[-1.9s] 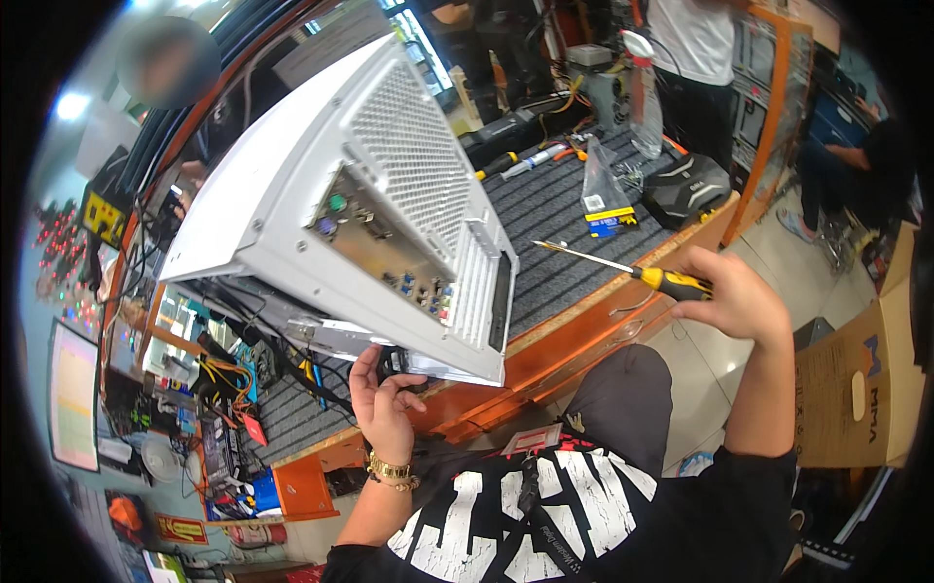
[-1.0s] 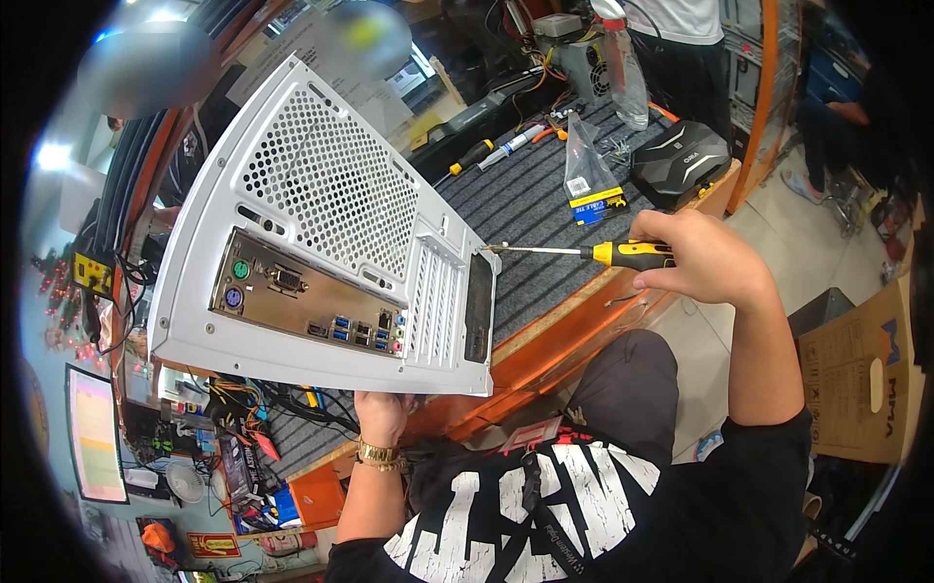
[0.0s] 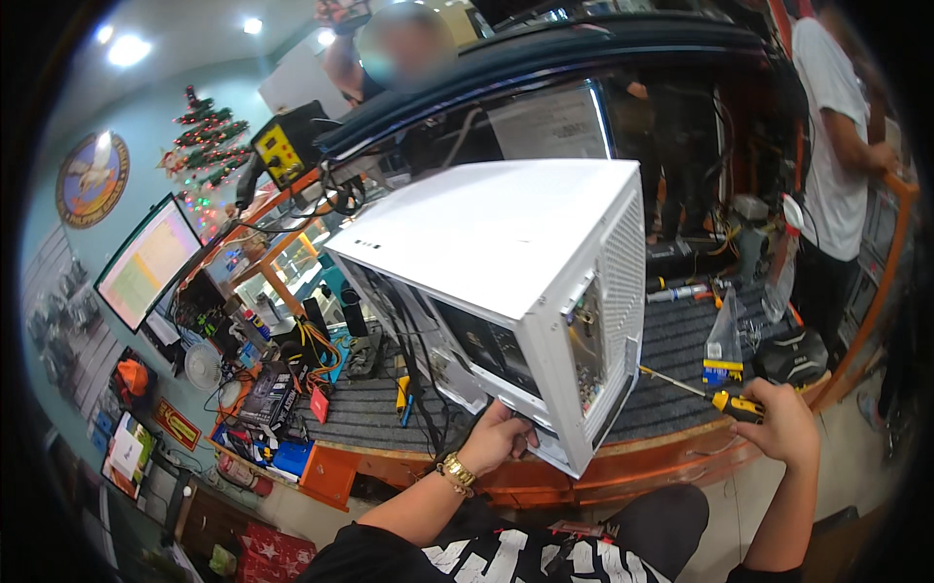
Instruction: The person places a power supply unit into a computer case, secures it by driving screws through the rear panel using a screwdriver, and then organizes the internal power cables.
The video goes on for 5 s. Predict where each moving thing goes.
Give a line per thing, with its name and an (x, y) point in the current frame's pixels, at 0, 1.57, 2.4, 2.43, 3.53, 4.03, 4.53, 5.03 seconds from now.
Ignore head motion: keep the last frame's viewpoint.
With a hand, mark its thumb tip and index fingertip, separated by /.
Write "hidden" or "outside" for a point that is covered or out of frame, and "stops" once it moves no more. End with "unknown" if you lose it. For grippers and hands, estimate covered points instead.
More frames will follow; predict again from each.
yellow and black screwdriver: (721, 401) (725, 398) (726, 396) (725, 395) (625, 505) (619, 501) (618, 495) (634, 496)
left hand: (528, 422)/(533, 401) (538, 418)/(542, 401) (540, 417)/(540, 395) (539, 417)/(540, 395) (536, 490)/(542, 495) (532, 472)/(537, 476) (523, 454)/(531, 459) (530, 460)/(536, 461)
right hand: (736, 431)/(749, 402) (738, 425)/(755, 396) (738, 421)/(753, 395) (738, 422)/(753, 395) (644, 529)/(660, 499) (635, 526)/(653, 497) (630, 523)/(651, 492) (644, 523)/(665, 493)

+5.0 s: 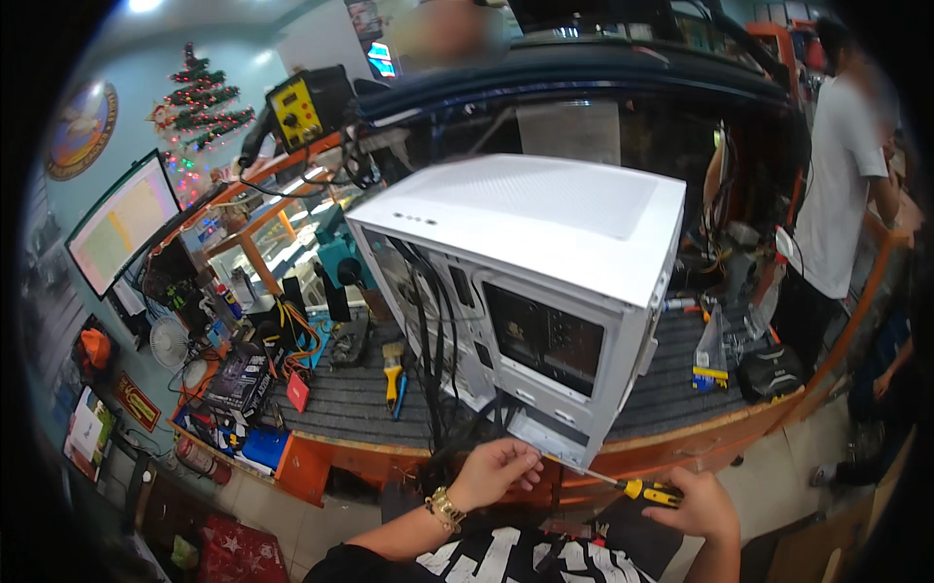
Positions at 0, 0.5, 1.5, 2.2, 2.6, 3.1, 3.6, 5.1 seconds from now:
yellow and black screwdriver: (633, 488) (632, 498) (698, 486) (686, 469) (687, 467) (693, 458) (692, 457) (650, 500)
left hand: (531, 456)/(535, 457) (534, 461)/(535, 460) (522, 438)/(514, 417) (518, 431)/(503, 396) (517, 432)/(505, 398) (522, 436)/(504, 398) (523, 438)/(507, 399) (553, 480)/(557, 476)
right hand: (645, 513)/(662, 485) (646, 523)/(661, 495) (704, 516)/(725, 486) (701, 500)/(719, 469) (701, 497)/(720, 467) (712, 485)/(727, 457) (710, 485)/(725, 456) (665, 525)/(680, 493)

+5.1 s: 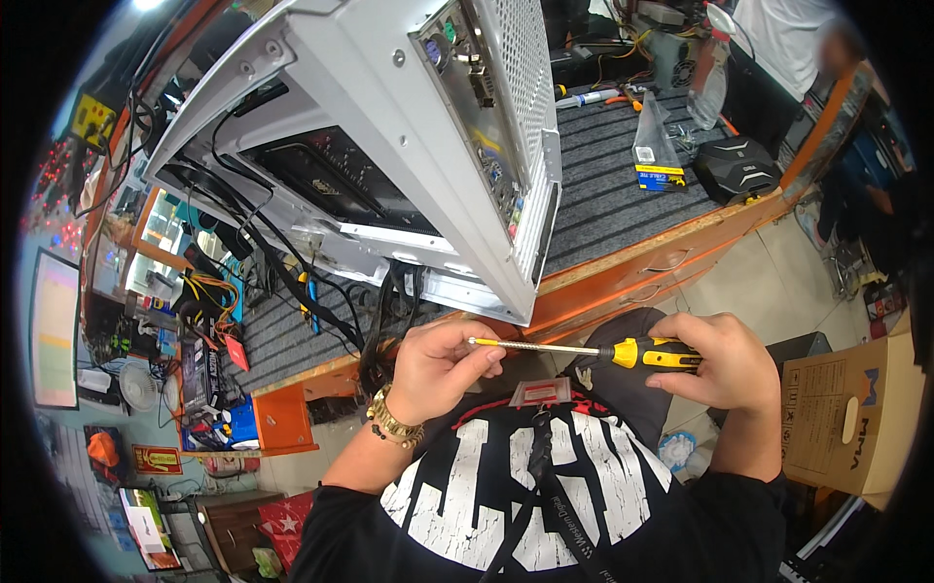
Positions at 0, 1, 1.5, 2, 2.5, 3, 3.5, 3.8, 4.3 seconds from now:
yellow and black screwdriver: (625, 353) (612, 354) (617, 350) (612, 357) (614, 363) stops
left hand: (492, 350)/(496, 343) (479, 343)/(491, 342) (461, 334)/(470, 323) (468, 345)/(472, 342) (476, 359)/(477, 356) (489, 355)/(491, 351) (504, 362)/(498, 354) (502, 364)/(492, 359) (492, 364)/(493, 347)
right hand: (652, 384)/(662, 339) (634, 388)/(643, 346) (640, 382)/(651, 341) (640, 386)/(647, 346) (643, 390)/(652, 352) stops

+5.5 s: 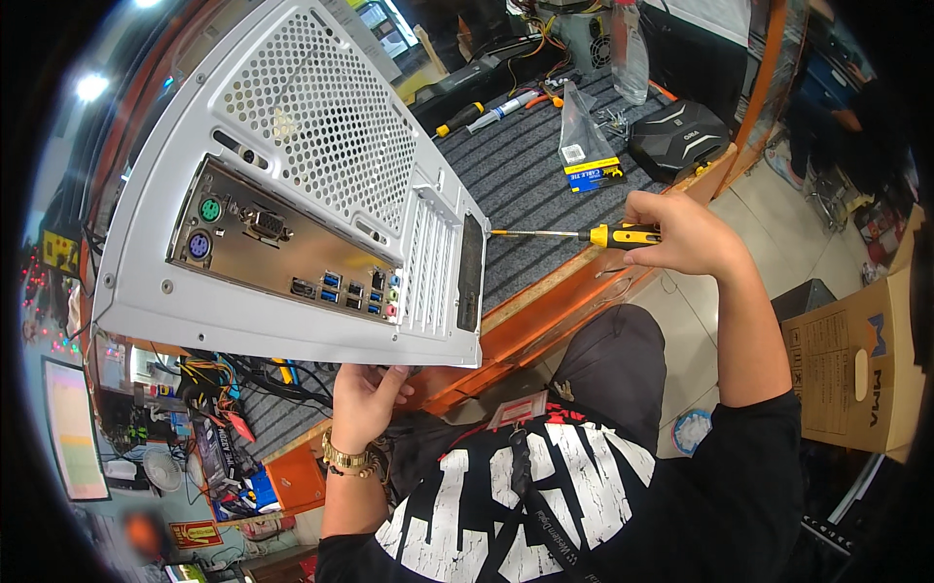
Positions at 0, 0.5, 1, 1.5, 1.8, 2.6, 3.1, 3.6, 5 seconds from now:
yellow and black screwdriver: (600, 236) (600, 228) (601, 224) (602, 226) (601, 224) (588, 173) (534, 190) (543, 200) (543, 200)
left hand: (400, 361)/(388, 348) (403, 364)/(390, 353) (404, 365)/(391, 354) (406, 364)/(390, 349) (407, 364)/(389, 342) (367, 413)/(359, 391) (248, 397)/(252, 391) (157, 321)/(165, 293) (189, 335)/(194, 291)
right hand: (632, 261)/(642, 228) (630, 250)/(637, 221) (629, 244)/(637, 216) (631, 246)/(638, 218) (629, 246)/(638, 218) (592, 204)/(608, 175) (540, 274)/(545, 217) (335, 561)/(309, 548) (516, 72)/(505, 77)

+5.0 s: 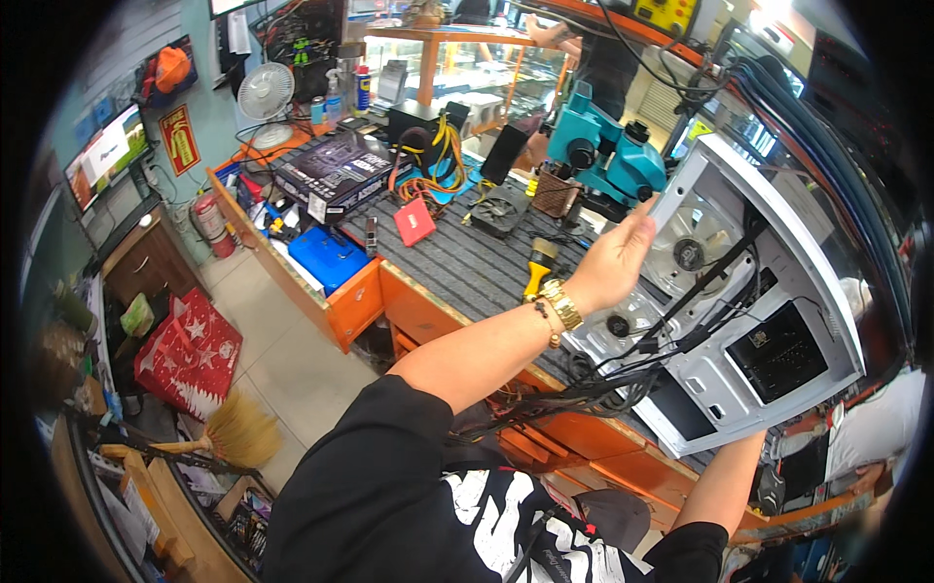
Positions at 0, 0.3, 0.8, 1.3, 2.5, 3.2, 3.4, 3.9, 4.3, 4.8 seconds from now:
white computer case: (722, 306) (715, 298) (715, 306) (704, 300) (717, 295) stops
small dark vape device: (371, 233) (371, 233) (373, 235) (369, 210) (634, 542) (632, 549) (633, 547) (637, 540) (611, 521) (556, 480)
left hand: (649, 224)/(651, 203) (641, 231)/(640, 206) (350, 231)/(370, 219) (359, 237)/(369, 225) (658, 514)/(682, 521) (659, 516)/(683, 520) (657, 519)/(683, 518) (660, 517)/(688, 504) (633, 498)/(657, 483) (580, 448)/(599, 441)
right hand: (768, 377)/(759, 368) (768, 369)/(760, 362) (745, 427)/(741, 417) (737, 436)/(733, 423) (715, 408)/(715, 402) (715, 408)/(712, 404) (715, 409)/(713, 403) (714, 409)/(712, 403) (720, 413)/(713, 409) (724, 417)/(712, 419)

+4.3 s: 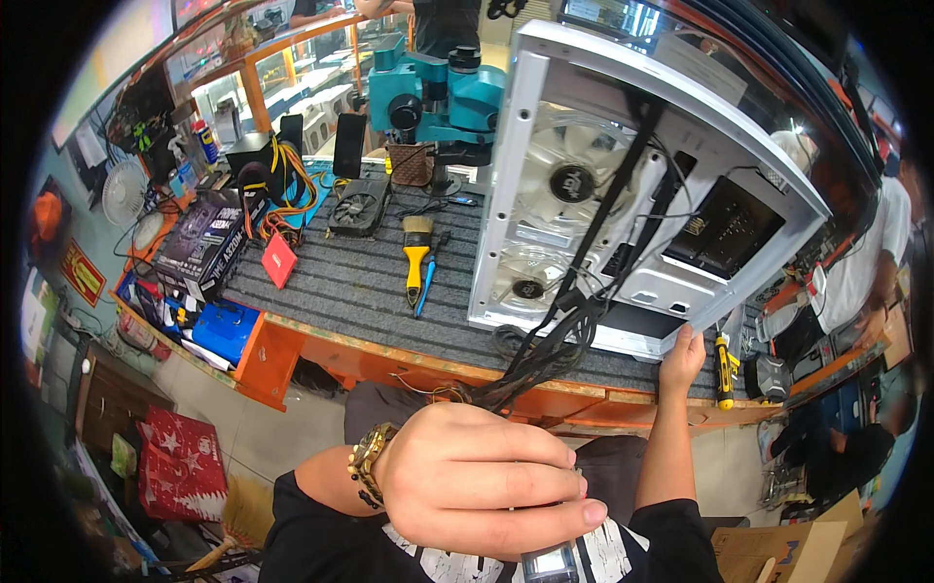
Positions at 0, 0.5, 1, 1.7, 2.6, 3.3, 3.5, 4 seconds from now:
small dark vape device: (549, 554) (463, 528) (436, 514) (445, 516) (262, 272) (249, 284) stops
bundle of black power cables: (525, 375) (525, 375) (525, 375) (525, 375) (525, 375) (525, 375) (525, 375) (485, 386)
left hand: (567, 523)/(587, 509) (476, 483)/(485, 480) (452, 471)/(454, 463) (440, 498)/(476, 466) (255, 275)/(262, 261) (233, 288)/(241, 269) (302, 337)/(306, 325) (439, 415)/(437, 418)
right hand: (686, 324)/(677, 320) (692, 326)/(680, 330) (693, 324)/(684, 338) (691, 324)/(680, 332) (690, 319)/(682, 336) (692, 332)/(691, 328) (656, 373)/(664, 365) (537, 403)/(529, 380)

